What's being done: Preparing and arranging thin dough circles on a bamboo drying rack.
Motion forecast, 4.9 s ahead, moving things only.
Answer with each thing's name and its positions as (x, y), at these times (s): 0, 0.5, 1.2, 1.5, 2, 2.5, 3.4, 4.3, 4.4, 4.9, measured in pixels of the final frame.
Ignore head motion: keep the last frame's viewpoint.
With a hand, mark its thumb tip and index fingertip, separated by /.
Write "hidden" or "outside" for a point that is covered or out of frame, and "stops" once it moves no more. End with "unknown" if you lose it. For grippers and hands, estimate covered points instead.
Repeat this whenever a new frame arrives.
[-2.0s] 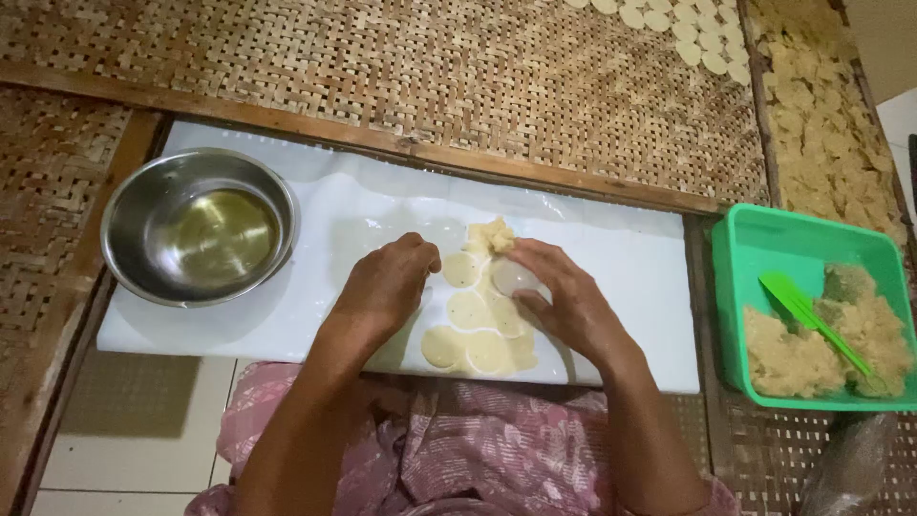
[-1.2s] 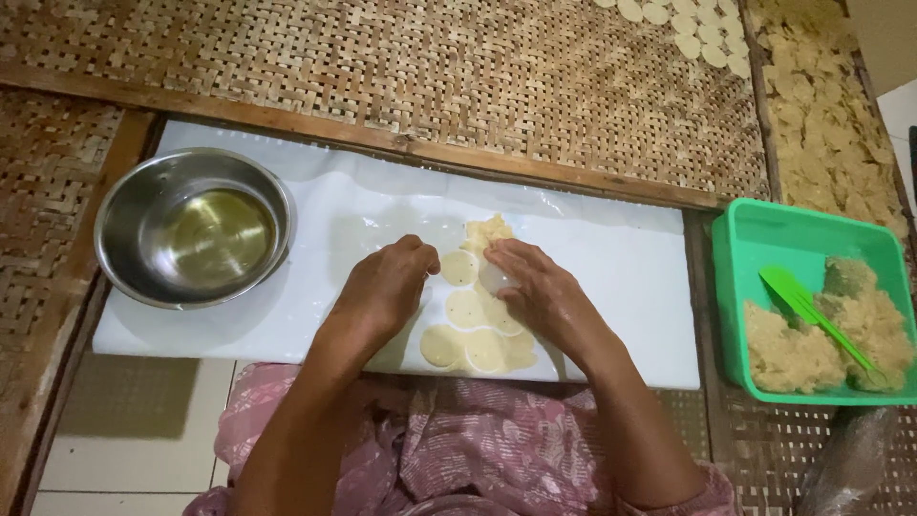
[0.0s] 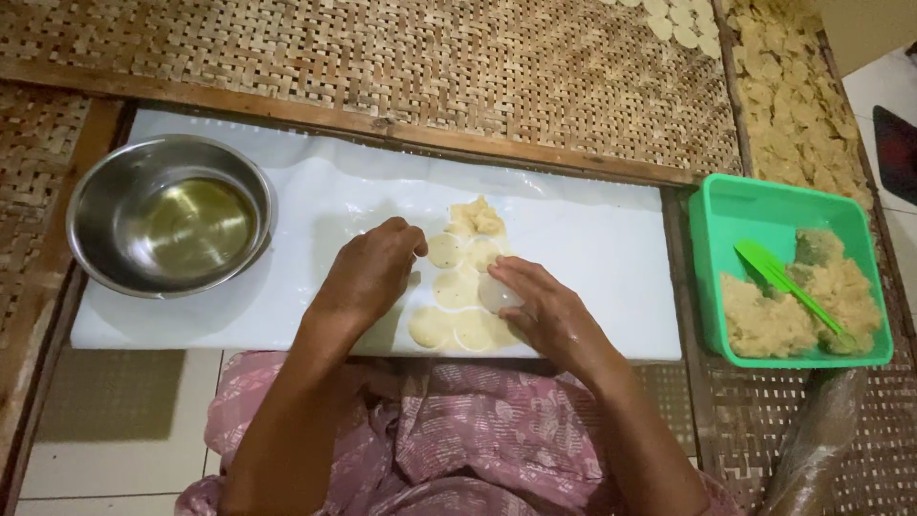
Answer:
small translucent plastic cup: (499, 292) (493, 293) (498, 286) (457, 286) (448, 291) (447, 293) (493, 319) (475, 323) (475, 327) (553, 274)
right hand: (499, 318)/(488, 268) (498, 319)/(485, 271) (500, 309)/(493, 257) (467, 310)/(448, 259) (456, 315)/(435, 266) (455, 317)/(435, 271) (492, 348)/(483, 296) (473, 352)/(463, 301) (475, 356)/(465, 304) (556, 296)/(570, 239)

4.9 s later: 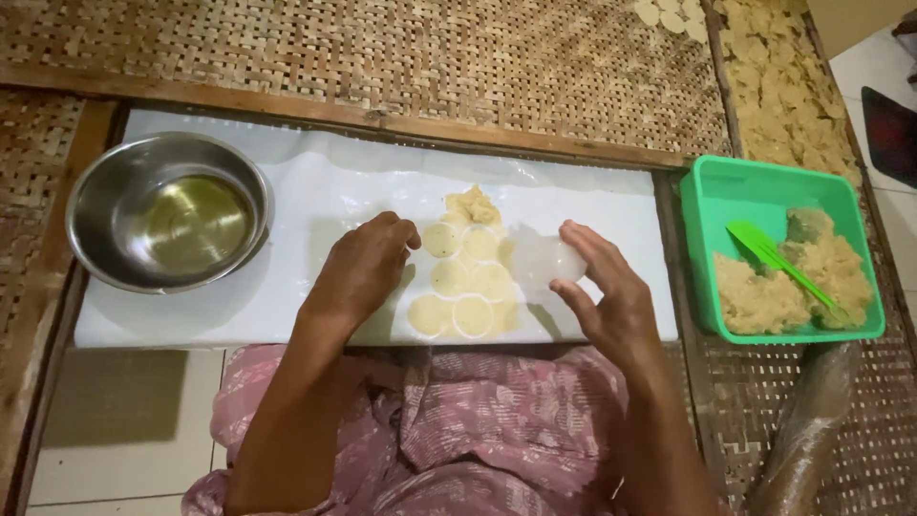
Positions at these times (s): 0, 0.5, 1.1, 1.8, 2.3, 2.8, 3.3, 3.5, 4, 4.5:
small translucent plastic cup: (549, 262) (499, 284) (492, 280) (478, 296) (422, 316) (420, 316) (419, 318) (419, 317) (566, 243) (569, 248)
right hand: (552, 285)/(565, 227) (500, 310)/(494, 257) (495, 303)/(488, 256) (481, 324)/(471, 269) (437, 344)/(414, 292) (436, 343)/(411, 292) (433, 341)/(410, 294) (427, 341)/(408, 291) (566, 262)/(574, 212) (496, 268)/(473, 250)

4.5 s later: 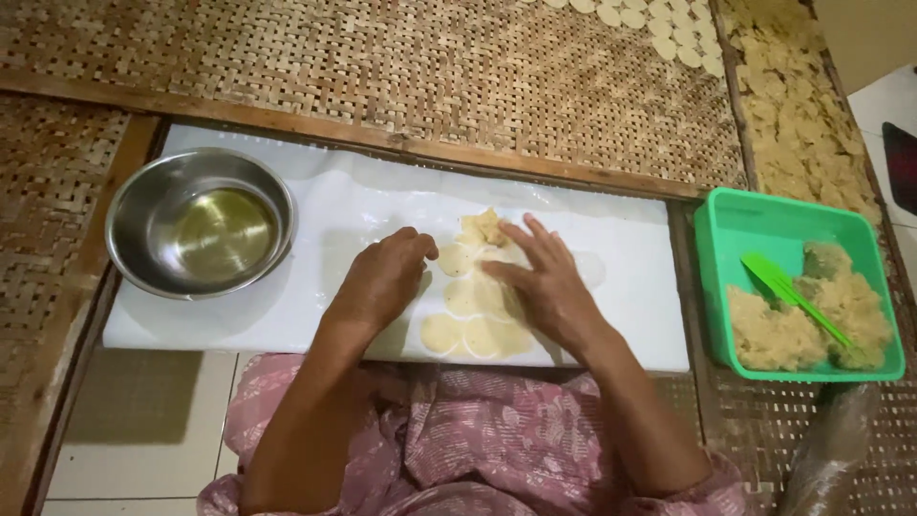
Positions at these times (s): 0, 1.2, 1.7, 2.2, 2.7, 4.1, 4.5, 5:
right hand: (507, 286)/(485, 268) (502, 319)/(494, 304) (475, 328)/(470, 323) (460, 332)/(459, 318) (467, 343)/(471, 328) (502, 350)/(513, 339) (582, 322)/(577, 313) (524, 331)/(523, 328)

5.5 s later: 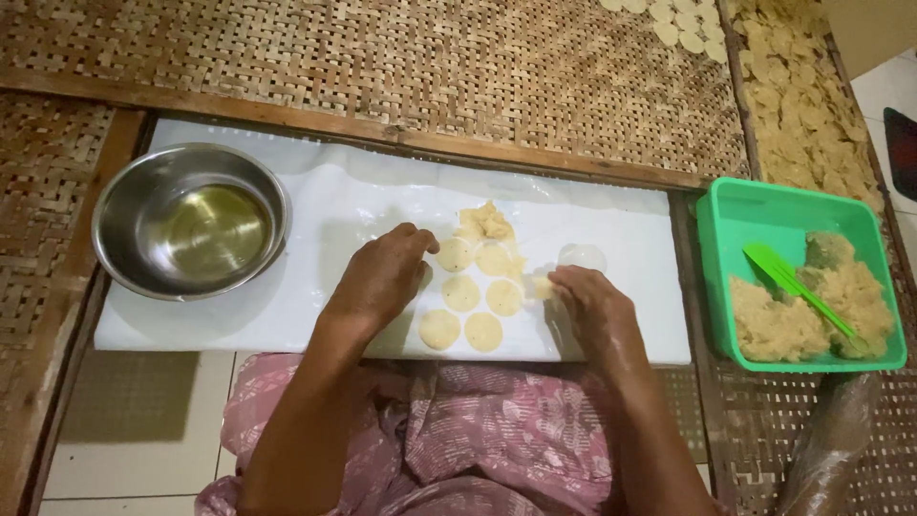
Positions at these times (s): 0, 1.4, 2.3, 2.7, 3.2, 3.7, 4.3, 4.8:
thin dough circle: (438, 328) (438, 328) (438, 328) (438, 328) (438, 328) (435, 329) (460, 302) (489, 259)
dough scrap: (540, 288) (523, 264) (484, 224) (494, 226) hidden hidden hidden hidden
left hand: (422, 268)/(431, 250) (423, 269)/(431, 250) (416, 266)/(427, 246) (416, 264)/(427, 246) (418, 263)/(431, 246) (419, 266)/(429, 249) (446, 248)/(457, 237) (464, 236)/(481, 223)
right hand: (559, 290)/(554, 277) (538, 270)/(532, 262) (494, 219)/(493, 213) (528, 226)/(542, 222) (496, 318)/(491, 311) (436, 347)/(431, 326) (466, 301)/(457, 282) (520, 256)/(509, 242)

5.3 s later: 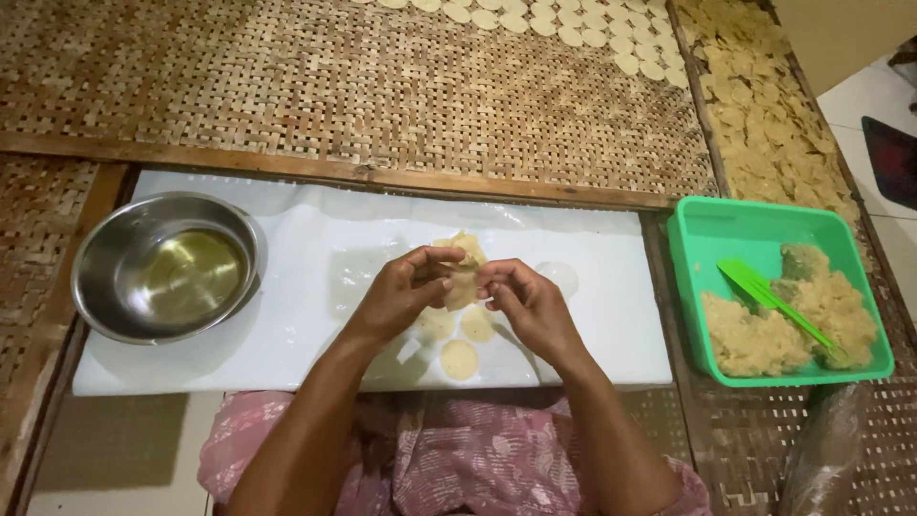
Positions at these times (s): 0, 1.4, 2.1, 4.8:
thin dough circle: (460, 290) (469, 280) (615, 183) (683, 110)
left hand: (450, 284)/(461, 259) (432, 260)/(457, 255) (391, 301)/(407, 282) unknown
right hand: (494, 287)/(482, 276) (492, 281)/(487, 259) (630, 178)/(629, 158) (702, 110)/(708, 99)

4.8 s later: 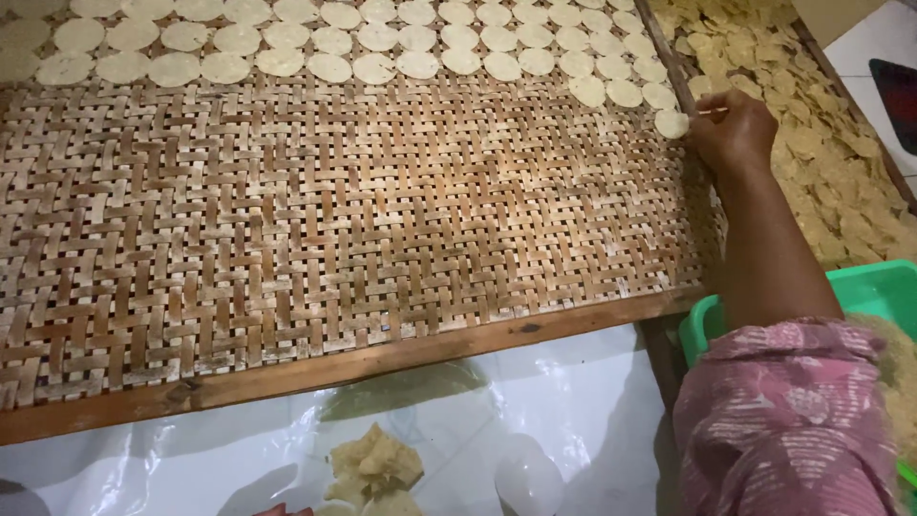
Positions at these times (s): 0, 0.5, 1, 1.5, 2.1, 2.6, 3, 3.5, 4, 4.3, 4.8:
thin dough circle: outside outside outside outside outside outside outside outside outside (449, 487) (604, 189)
right hand: (698, 124)/(704, 109) (684, 132)/(689, 128) (695, 142)/(710, 130) (552, 399)/(568, 401) outside outside outside outside outside/(429, 501) (481, 468)/(472, 433) (631, 175)/(627, 161)

